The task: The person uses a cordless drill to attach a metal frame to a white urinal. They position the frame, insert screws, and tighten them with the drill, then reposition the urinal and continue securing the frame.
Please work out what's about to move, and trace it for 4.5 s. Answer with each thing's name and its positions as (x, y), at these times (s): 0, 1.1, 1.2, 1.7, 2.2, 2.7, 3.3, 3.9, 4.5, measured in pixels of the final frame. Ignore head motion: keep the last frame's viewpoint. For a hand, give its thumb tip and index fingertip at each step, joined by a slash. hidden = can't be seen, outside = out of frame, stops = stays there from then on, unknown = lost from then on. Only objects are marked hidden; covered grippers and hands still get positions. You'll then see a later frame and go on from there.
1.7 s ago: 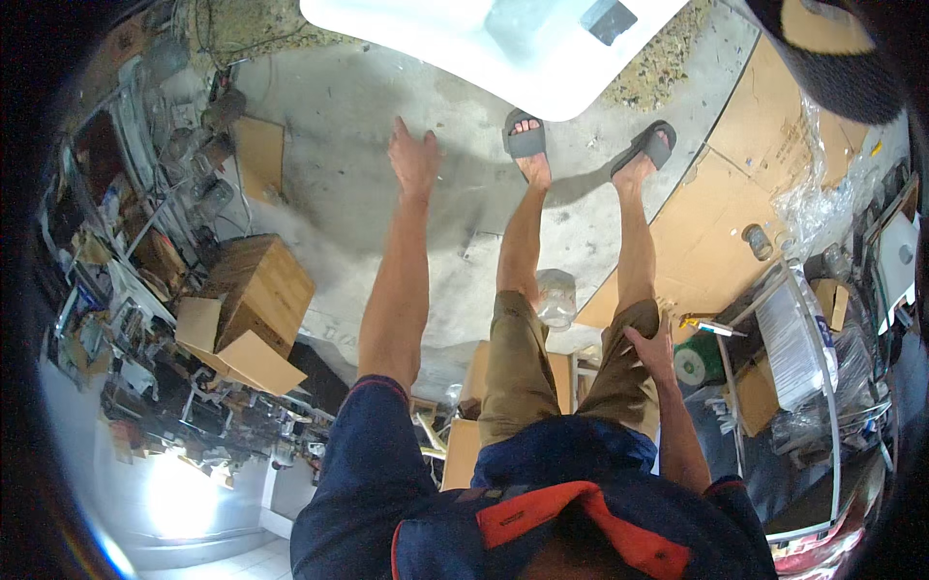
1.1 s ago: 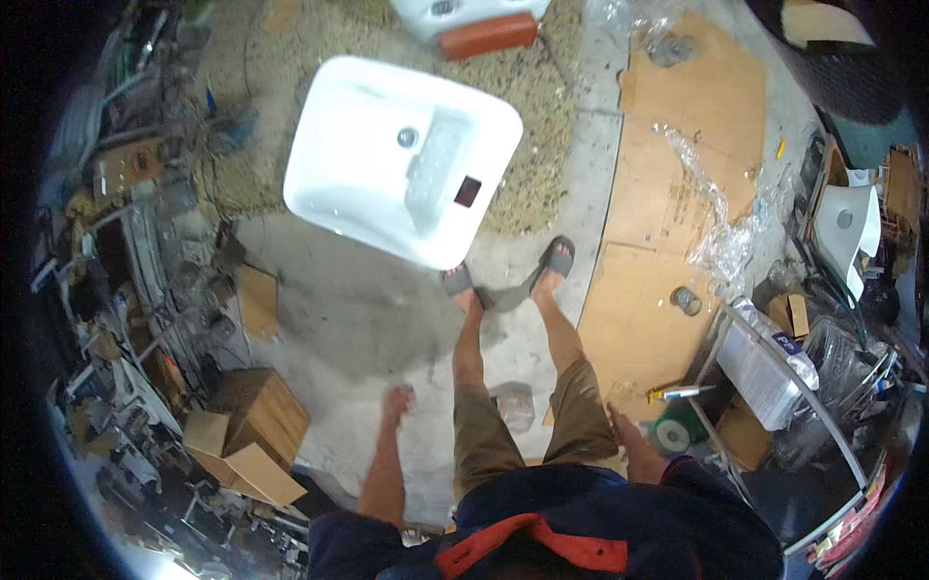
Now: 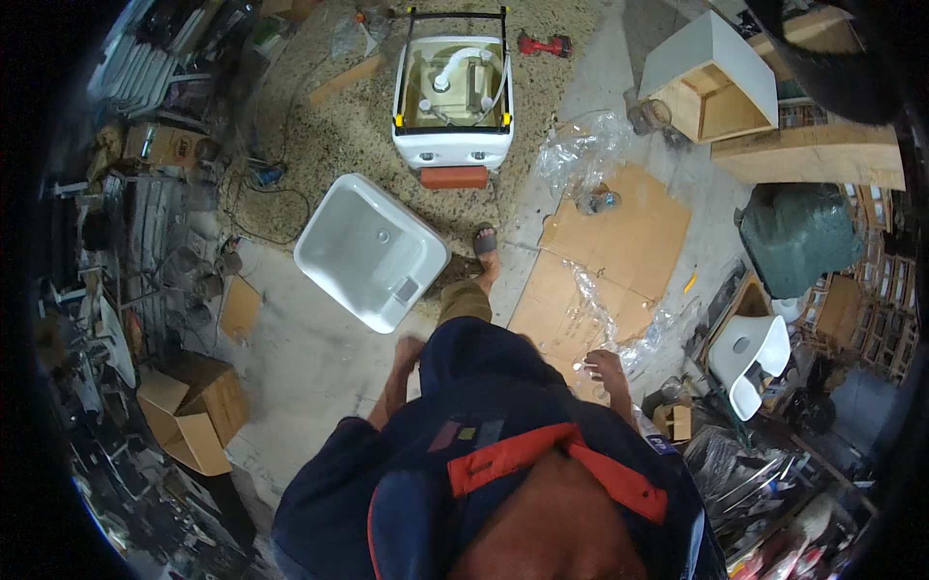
red cordless drill: (544, 45) (544, 45) (544, 45) (544, 45) (544, 45) (535, 46) (579, 35) (573, 52) (570, 49)
left hand: (429, 348)/(422, 354) (775, 41)/(792, 50) outside outside (524, 91)/(525, 90) (610, 122)/(610, 128) (539, 32)/(540, 37) (518, 42)/(523, 40) (517, 42)/(521, 40)
right hand: (589, 354)/(589, 354) (640, 194)/(640, 194) (639, 168)/(633, 168) (599, 66)/(599, 72) (567, 48)/(566, 46) (542, 48)/(543, 50) (576, 40)/(573, 37) (572, 65)/(565, 62) (573, 61)/(564, 56)

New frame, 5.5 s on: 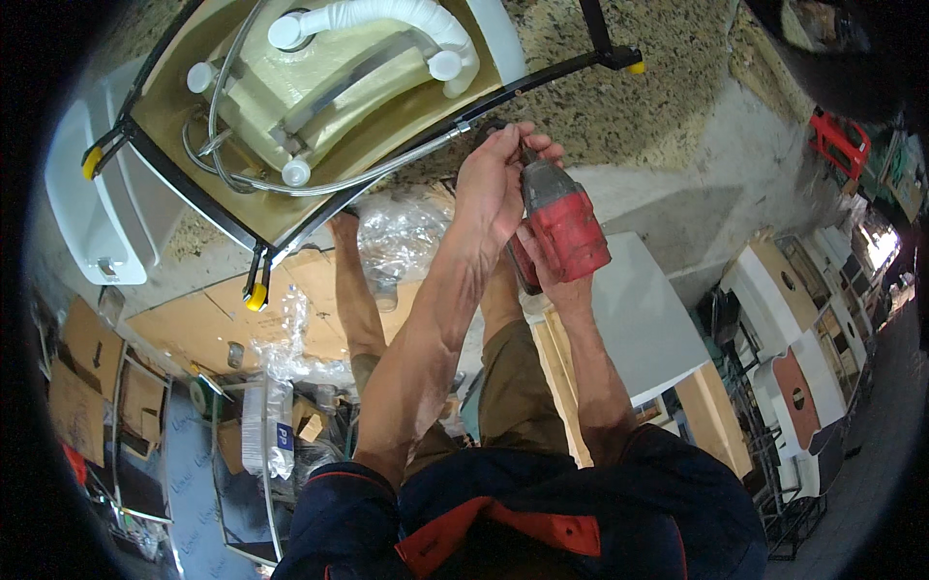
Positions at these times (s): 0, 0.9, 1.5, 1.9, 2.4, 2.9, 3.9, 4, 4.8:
red cordless drill: (560, 225) (564, 205) (570, 164) (576, 154) (581, 155) (582, 158) (546, 269) (538, 272) (459, 254)
left hand: (511, 126)/(533, 128) (515, 120)/(534, 120) (521, 101)/(537, 97) (482, 90)/(468, 78) (497, 112)/(476, 95) (492, 101)/(473, 91) (448, 174)/(453, 180) (431, 180)/(432, 186) (356, 127)/(361, 113)
right hand: (519, 235)/(536, 215) (529, 219)/(540, 199) (543, 179)/(553, 155) (555, 174)/(558, 143) (544, 178)/(551, 170) (548, 177)/(559, 164) (518, 261)/(532, 247) (511, 266)/(525, 252) (454, 259)/(458, 244)

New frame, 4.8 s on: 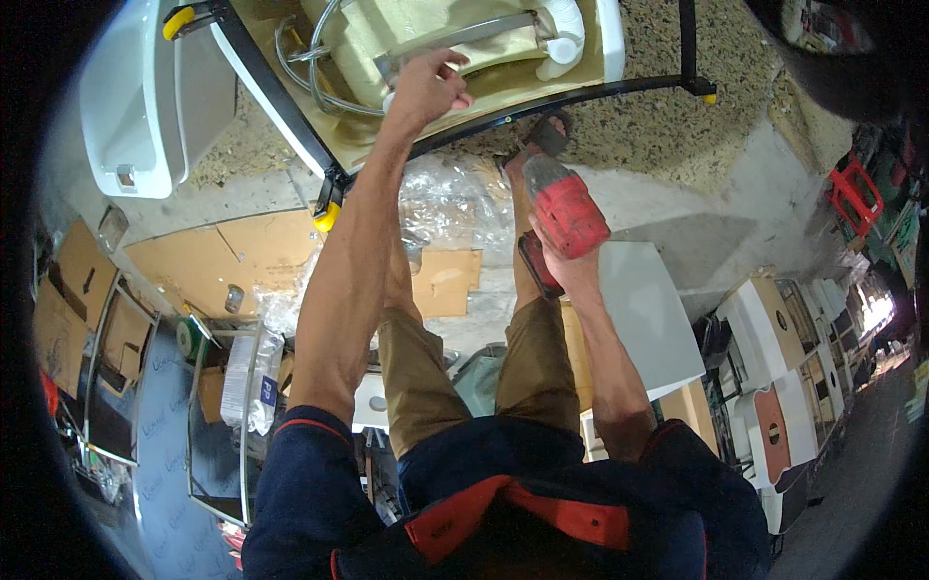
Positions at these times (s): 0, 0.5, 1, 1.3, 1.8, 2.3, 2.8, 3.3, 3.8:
red cordless drill: (563, 212) (561, 191) (560, 186) (558, 191) (562, 199) (557, 249) (484, 237) (478, 234) (454, 241)
left hand: (461, 79)/(467, 69) (477, 103)/(482, 100) (478, 103)/(482, 98) (480, 120)/(487, 124) (511, 111)/(522, 120) (490, 163)/(495, 169) (410, 217)/(417, 214) (402, 180)/(415, 180) (401, 185)/(408, 182)
right hand: (532, 222)/(540, 208) (533, 200)/(536, 179) (529, 195)/(544, 169) (527, 201)/(535, 180) (533, 210)/(538, 193) (528, 264)/(540, 241) (462, 252)/(474, 229) (461, 254)/(485, 233) (435, 257)/(446, 239)

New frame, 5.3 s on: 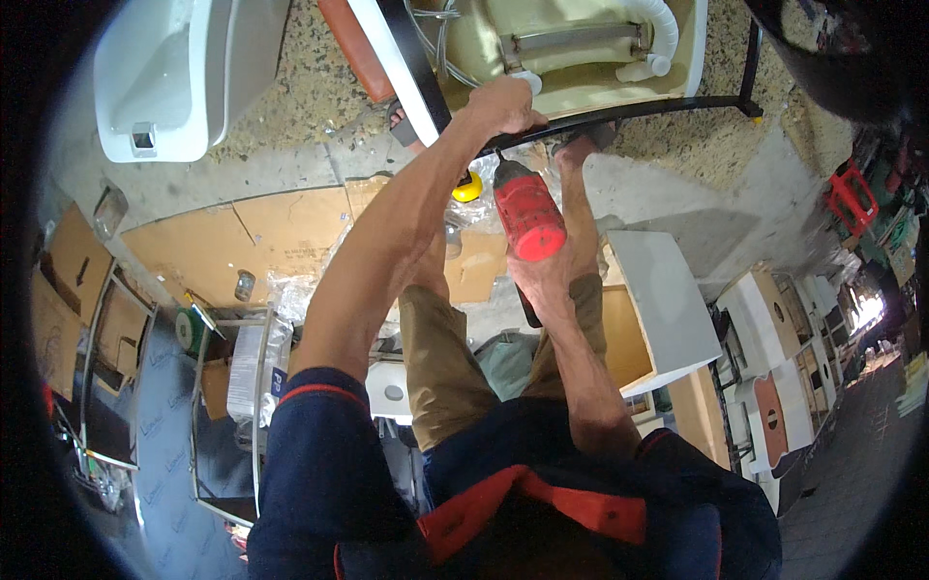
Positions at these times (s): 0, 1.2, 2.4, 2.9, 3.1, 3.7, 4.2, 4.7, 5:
red cordless drill: (528, 215) (522, 225) (519, 225) (561, 246) (598, 263) (653, 223) (765, 62) outside outside
thin wooden strip: hidden (606, 71) (554, 1) stops
long metal screws: hidden hidden hidden hidden hidden (656, 102) (698, 1) outside outside
left hand: (540, 121)/(518, 113) (518, 69)/(518, 72) (483, 155)/(494, 152) (508, 149)/(508, 141) (523, 98)/(520, 101) (669, 58)/(667, 93) outside outside outside
right hand: (505, 233)/(522, 227) (495, 250)/(516, 229) (498, 247)/(513, 232) (535, 265)/(546, 247) (561, 268)/(572, 256) (612, 232)/(618, 216) (730, 45)/(734, 56) outside outside

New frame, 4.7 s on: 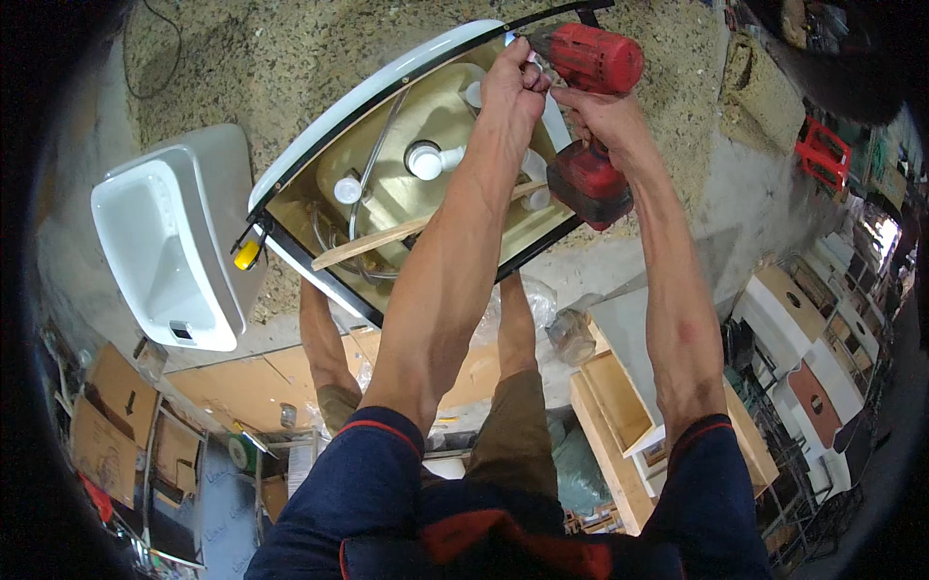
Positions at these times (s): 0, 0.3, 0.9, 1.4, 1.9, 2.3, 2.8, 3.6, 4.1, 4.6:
red cordless drill: (589, 72) (591, 56) (585, 25) (588, 25) (587, 26) (606, 30) (546, 106) (457, 75) (465, 76) (481, 78)
long metal screws: (546, 72) (538, 65) hidden hidden hidden hidden hidden (406, 123) stops
left hand: (520, 36)/(520, 42) (519, 27)/(518, 27) (484, 54)/(484, 52) (482, 53)/(482, 52) (498, 28)/(498, 42) (514, 15)/(524, 16) (444, 110)/(450, 109) (388, 110)/(392, 96) (386, 111)/(389, 97) (395, 112)/(400, 102)
right hand: (556, 94)/(566, 97) (555, 77)/(567, 82) (566, 56)/(578, 58) (564, 56)/(593, 78) (565, 67)/(578, 64) (585, 69)/(588, 45) (508, 138)/(518, 135) (475, 109)/(483, 90) (471, 112)/(476, 95) (468, 125)/(470, 97)

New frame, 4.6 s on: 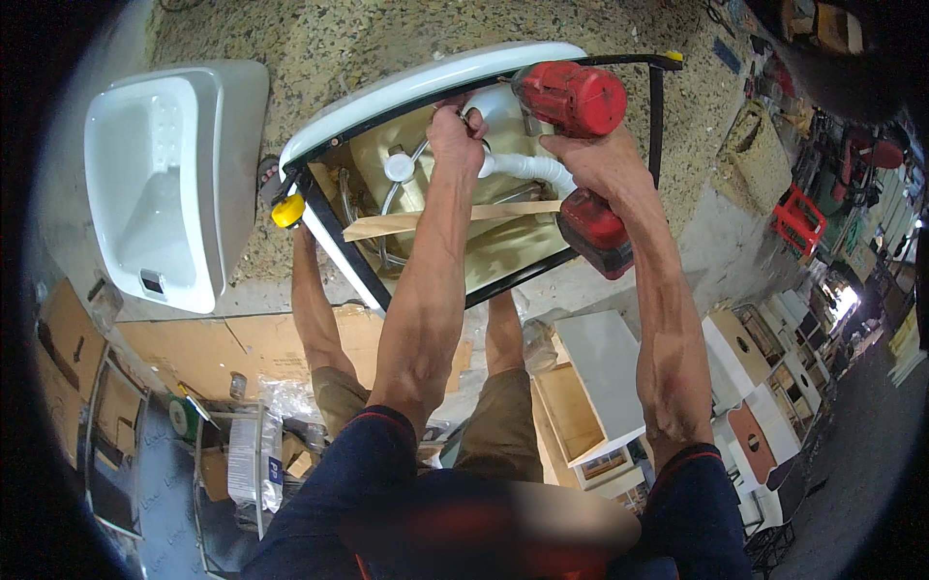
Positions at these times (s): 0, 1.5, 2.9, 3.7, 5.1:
red cordless drill: (573, 104) (564, 109) (438, 171) (384, 158) (459, 188)
long metal screws: (467, 122) hidden (382, 181) hidden hidden
left hand: (457, 101)/(465, 93) (507, 74)/(519, 62) (364, 159)/(378, 152) (380, 139)/(384, 115) (382, 135)/(394, 148)
right hand: (553, 143)/(553, 116) (545, 142)/(560, 129) (409, 209)/(416, 177) (382, 190)/(367, 156) (431, 225)/(435, 193)

